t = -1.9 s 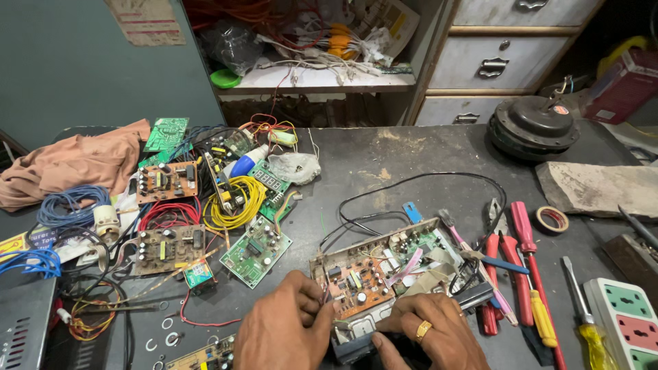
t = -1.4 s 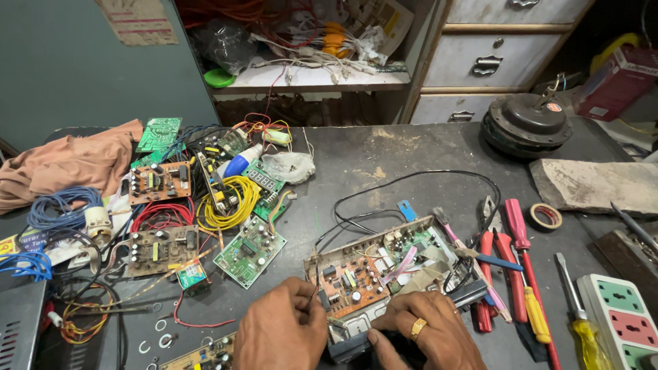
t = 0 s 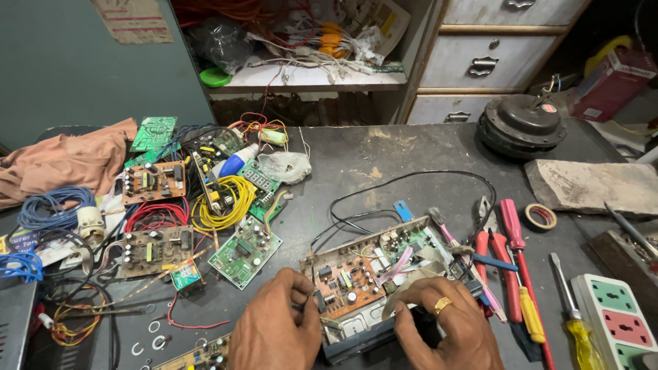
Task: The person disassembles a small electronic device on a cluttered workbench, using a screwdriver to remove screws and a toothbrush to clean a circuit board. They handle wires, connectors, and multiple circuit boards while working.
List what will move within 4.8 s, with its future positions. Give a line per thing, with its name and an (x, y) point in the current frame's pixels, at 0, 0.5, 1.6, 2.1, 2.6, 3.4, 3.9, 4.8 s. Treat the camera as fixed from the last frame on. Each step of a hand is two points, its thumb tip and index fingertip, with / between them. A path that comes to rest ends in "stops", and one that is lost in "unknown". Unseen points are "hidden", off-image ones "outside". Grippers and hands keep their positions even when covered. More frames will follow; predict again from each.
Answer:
pink and white ribbon cable: (398, 265) (398, 265) (398, 265) (398, 265) (398, 265) (405, 258) (403, 258) (411, 265)
left hand: (318, 301)/(307, 286) (327, 305)/(319, 291) (329, 319)/(320, 286) (339, 311)/(313, 288) (415, 280)/(397, 239) (396, 264)/(399, 253) (406, 260)/(401, 252) (403, 265)/(410, 252)
right hand: (400, 312)/(403, 301) (412, 300)/(408, 276) (416, 295)/(410, 255) (432, 286)/(430, 265) (429, 288)/(428, 259) (424, 291)/(426, 261) (425, 290)/(427, 249) (422, 291)/(419, 249)

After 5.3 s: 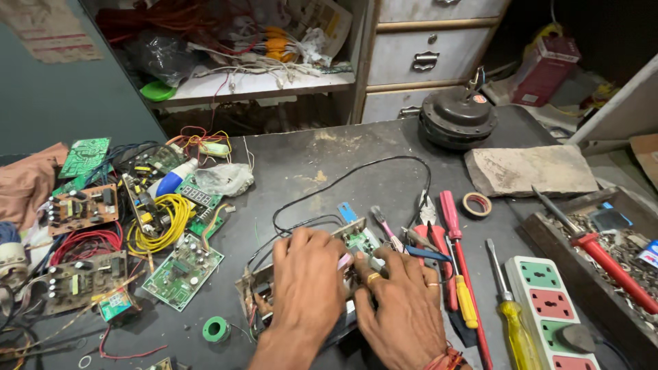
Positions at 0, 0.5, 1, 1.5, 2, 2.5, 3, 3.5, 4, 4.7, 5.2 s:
open set-top box chassis: (331, 288) (331, 289) (333, 285) (324, 292) (307, 316) (303, 318) (304, 321) (303, 323) stops
pink and white ribbon cable: (344, 261) (339, 259) (297, 315) (282, 321) (251, 315) hidden hidden hidden hidden hidden hidden
grey flat ribbon cable: (318, 309) (318, 309) (318, 309) (318, 309) (318, 309) (318, 309) (325, 327) (324, 325) (323, 327) (327, 328) (328, 323)
left hand: (344, 263)/(342, 253) (340, 262)/(339, 249) (310, 308)/(304, 297) (300, 314)/(287, 300) (277, 302)/(256, 292) (313, 333)/(311, 310) (315, 332)/(318, 308) (320, 335)/(321, 308) (308, 327)/(320, 303) stops
right hand: (362, 292)/(360, 253) (359, 292)/(357, 254) (360, 291)/(356, 252) (375, 270)/(388, 241) (368, 289)/(368, 283) (348, 313)/(352, 299) (363, 327)/(345, 303) (362, 319)/(346, 302) (362, 321)/(343, 303) (370, 318)/(351, 301) (357, 315)/(350, 297)

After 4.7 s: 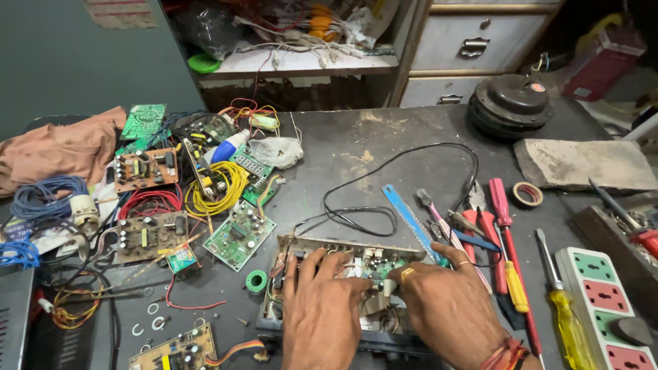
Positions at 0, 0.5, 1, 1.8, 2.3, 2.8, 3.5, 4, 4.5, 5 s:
open set-top box chassis: (358, 296) (354, 295) (356, 295) (354, 296) (352, 298) (347, 294) (332, 248) (333, 239) (337, 245) (335, 248)
grey flat ribbon cable: (382, 296) (383, 292) (379, 295) (381, 323) (395, 331) (303, 239) stops
left hand: (358, 297)/(371, 277) (356, 296)/(368, 276) (357, 295)/(367, 278) (353, 287)/(363, 272) (384, 320)/(361, 287) (363, 317)/(363, 278) (361, 275)/(347, 252) (374, 269)/(351, 239) (383, 278)/(359, 242) (367, 279)/(355, 254)
right hand: (414, 294)/(395, 277) (403, 290)/(395, 273) (400, 289)/(394, 277) (403, 331)/(382, 319) (399, 326)/(399, 328) (413, 266)/(413, 254) (386, 289)/(406, 285) (372, 302)/(390, 297) (399, 284)/(391, 285) (377, 299)/(374, 304)

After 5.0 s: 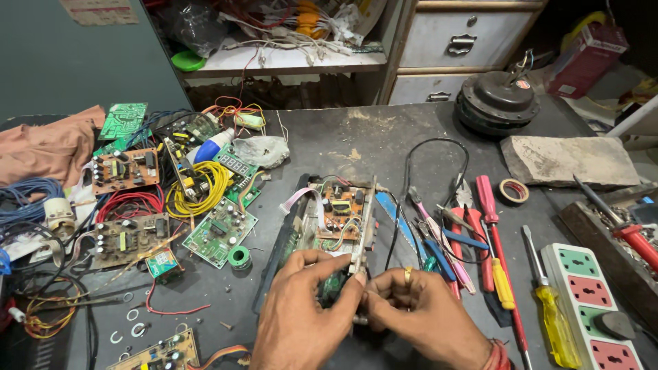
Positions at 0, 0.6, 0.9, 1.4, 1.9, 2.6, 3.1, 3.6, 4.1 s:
right hand: (367, 300)/(365, 305) (367, 299)/(363, 287) (364, 301)/(361, 290) (362, 297)/(359, 284) (365, 291)/(362, 287) (362, 296)/(367, 282) (362, 302)/(366, 281) (366, 296)/(368, 281) (364, 293)/(372, 284)

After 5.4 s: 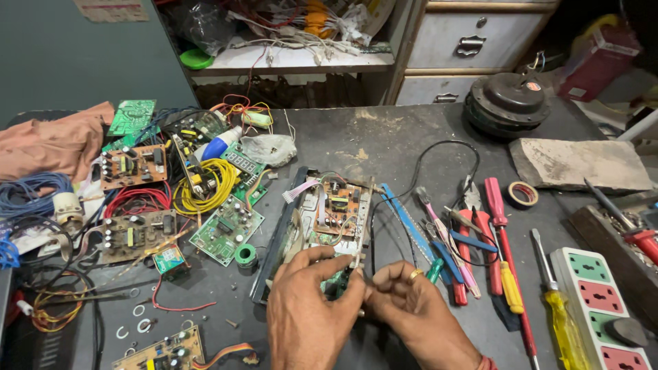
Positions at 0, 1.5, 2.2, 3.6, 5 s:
right hand: (370, 295)/(376, 283) (372, 300)/(378, 284) (370, 302)/(377, 285) (376, 294)/(375, 288) (367, 304)/(359, 285)

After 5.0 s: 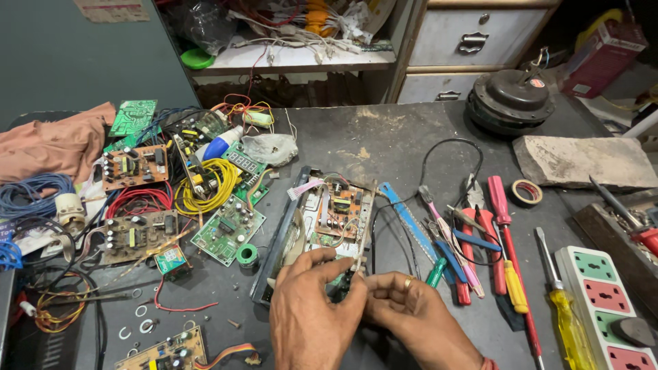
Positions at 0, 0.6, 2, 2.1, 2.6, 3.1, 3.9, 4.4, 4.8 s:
open set-top box chassis: (321, 244) (327, 244) (327, 245) (325, 244) (320, 234) (318, 233) (323, 226) (345, 223) (346, 218)
green-handled screwdriver: (436, 273) (436, 273) (436, 273) (436, 273) (436, 273) (451, 251) (475, 215) (434, 240) (405, 235)
left hand: (357, 278)/(346, 254) (365, 278)/(353, 252) (361, 277)/(351, 252) (354, 274)/(345, 250) (320, 254)/(319, 244) (316, 253)/(318, 243) (313, 246)/(317, 228) (317, 240)/(328, 228) (313, 237)/(322, 223)
right hand: (367, 303)/(359, 284) (369, 290)/(369, 292) (381, 284)/(379, 284) (387, 286)/(382, 286) (372, 329)/(364, 312) (397, 291)/(405, 283) (480, 245)/(479, 213) (451, 251)/(457, 228) (417, 242)/(431, 221)

